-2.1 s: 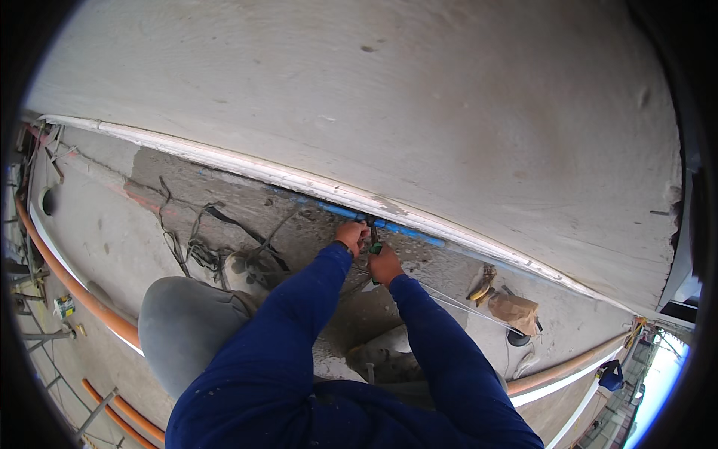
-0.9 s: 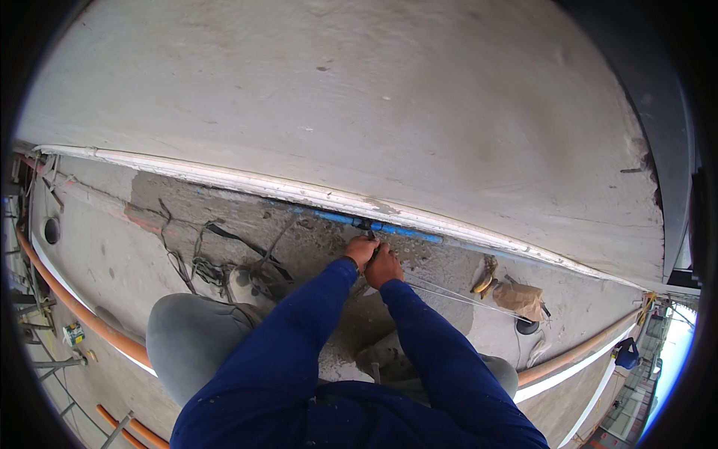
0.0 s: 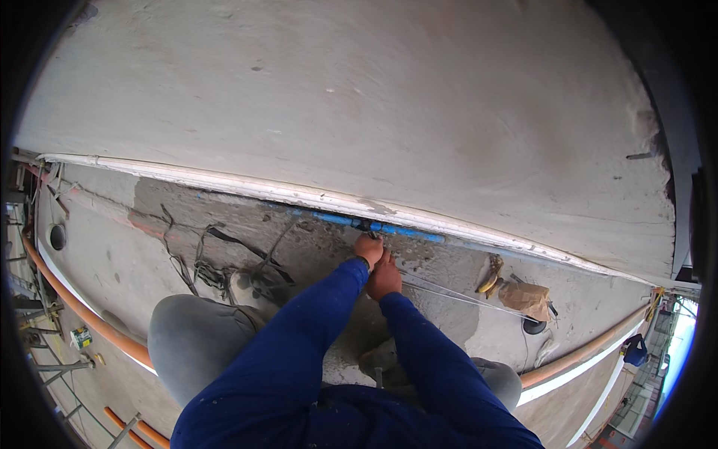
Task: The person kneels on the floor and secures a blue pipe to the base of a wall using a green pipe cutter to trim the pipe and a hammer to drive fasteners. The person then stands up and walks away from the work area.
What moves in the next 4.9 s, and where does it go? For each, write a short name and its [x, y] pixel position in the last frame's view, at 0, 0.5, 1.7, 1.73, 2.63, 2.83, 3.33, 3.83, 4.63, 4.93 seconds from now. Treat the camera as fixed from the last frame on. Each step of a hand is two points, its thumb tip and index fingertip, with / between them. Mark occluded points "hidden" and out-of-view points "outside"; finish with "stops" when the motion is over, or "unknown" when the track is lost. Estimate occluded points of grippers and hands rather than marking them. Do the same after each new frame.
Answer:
green-handled pliers: [376, 245] [374, 256] [374, 257] [377, 255] [373, 260] [373, 256] [371, 253] [372, 253] [369, 254] [365, 253]
left hand: [380, 237]/[374, 242] [379, 237]/[375, 243] [383, 257]/[369, 256] [383, 256]/[372, 255] [380, 255]/[380, 253] [381, 256]/[379, 254] [385, 258]/[374, 259] [378, 255]/[377, 258] [370, 259]/[367, 266] [370, 260]/[367, 264]
right hand: [364, 270]/[384, 248] [372, 274]/[371, 266] [364, 277]/[370, 270] [366, 275]/[373, 268] [362, 279]/[374, 266] [360, 276]/[374, 265] [357, 272]/[374, 260] [448, 261]/[459, 239] [429, 272]/[445, 242] [425, 271]/[443, 241]

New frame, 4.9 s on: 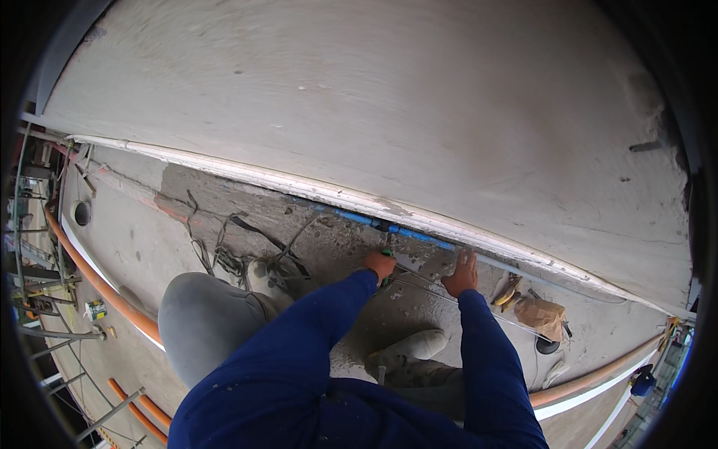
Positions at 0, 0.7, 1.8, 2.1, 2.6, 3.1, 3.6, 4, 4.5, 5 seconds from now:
green-handled pliers: [387, 255] [387, 255] [387, 255] [388, 256] [391, 256] [389, 258] [386, 254] [417, 336] [406, 379] [399, 332]
left hand: [392, 263]/[388, 266] [395, 261]/[388, 257] [393, 259]/[386, 254] [395, 258]/[395, 261] [396, 254]/[397, 260] [396, 253]/[391, 257] [390, 260]/[378, 250] [423, 334]/[416, 337] [404, 391]/[407, 385] [394, 335]/[397, 336]

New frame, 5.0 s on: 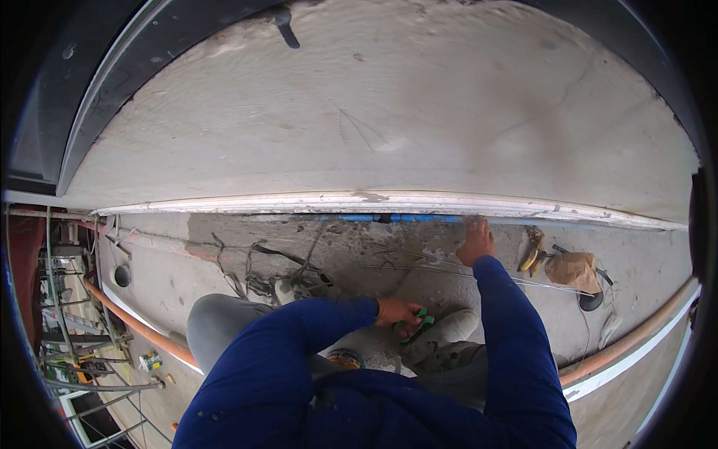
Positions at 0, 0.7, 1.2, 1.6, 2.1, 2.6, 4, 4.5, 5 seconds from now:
green-handled pliers: [423, 318] [396, 251] stops
left hand: [418, 322]/[422, 323] [396, 253]/[398, 254] [399, 248]/[400, 246] [397, 245]/[402, 240] [400, 251]/[403, 247] [402, 251]/[403, 246] [401, 250]/[401, 247] [406, 250]/[401, 248] [408, 246]/[409, 248]

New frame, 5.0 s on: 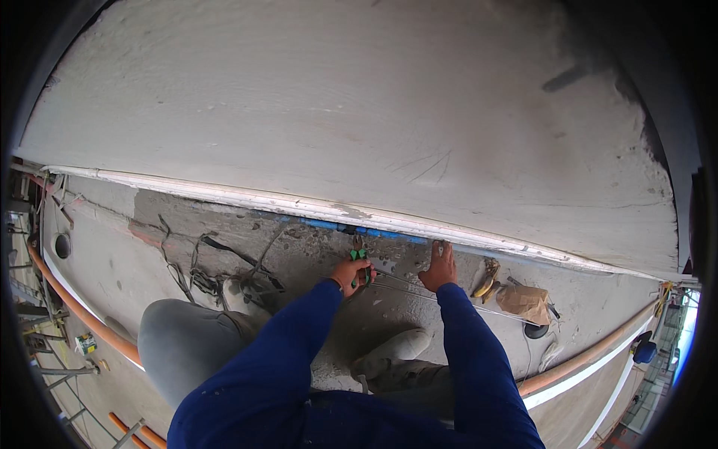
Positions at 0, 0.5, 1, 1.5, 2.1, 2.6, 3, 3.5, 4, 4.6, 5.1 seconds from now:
green-handled pliers: [359, 257] [356, 260] [356, 258] [355, 257] [353, 261] [353, 264] [356, 273] stops
left hand: [368, 258]/[368, 259] [364, 266]/[362, 266] [363, 263]/[361, 264] [360, 261]/[358, 260] [356, 261]/[355, 260] [354, 265]/[355, 264] [351, 277]/[347, 268] [357, 282]/[353, 270] [360, 283]/[354, 272] [360, 281]/[353, 272] [358, 282]/[350, 278]

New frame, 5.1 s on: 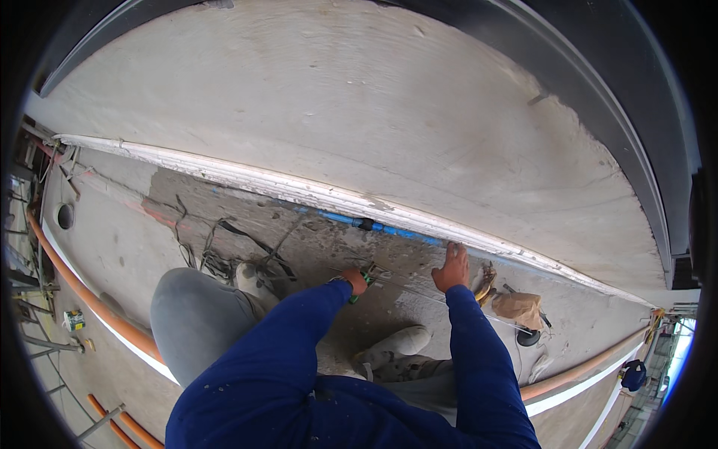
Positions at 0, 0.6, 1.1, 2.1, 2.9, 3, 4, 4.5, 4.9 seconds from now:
green-handled pliers: [365, 277] [355, 289] [356, 291] [354, 292] [364, 290] stops
left hand: [363, 283]/[355, 279] [349, 291]/[345, 287] [351, 295]/[348, 288] [347, 295]/[345, 285] [381, 276]/[386, 257] [386, 273]/[391, 254] [394, 270]/[397, 247] stops
right hand: [436, 270]/[453, 244] [426, 271]/[443, 244] [421, 272]/[440, 247] [420, 270]/[438, 248] [418, 275]/[430, 252] [419, 274]/[431, 250] [430, 266]/[446, 249] [457, 266]/[478, 259] [454, 264]/[475, 258]

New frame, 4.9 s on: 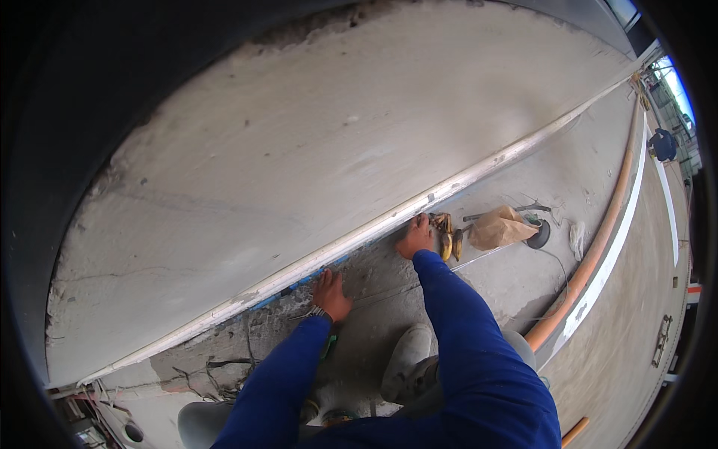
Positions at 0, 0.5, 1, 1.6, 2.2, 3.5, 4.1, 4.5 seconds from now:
left hand: [349, 299]/[337, 274] [350, 298]/[339, 277] [365, 287]/[357, 268] [361, 305]/[357, 285] [211, 346]/[210, 328] [217, 399]/[215, 375] stops
right hand: [400, 243]/[417, 217] [382, 250]/[405, 222] [384, 257]/[398, 230] [367, 268]/[384, 241] [364, 259]/[369, 246] [362, 257]/[363, 254] stops

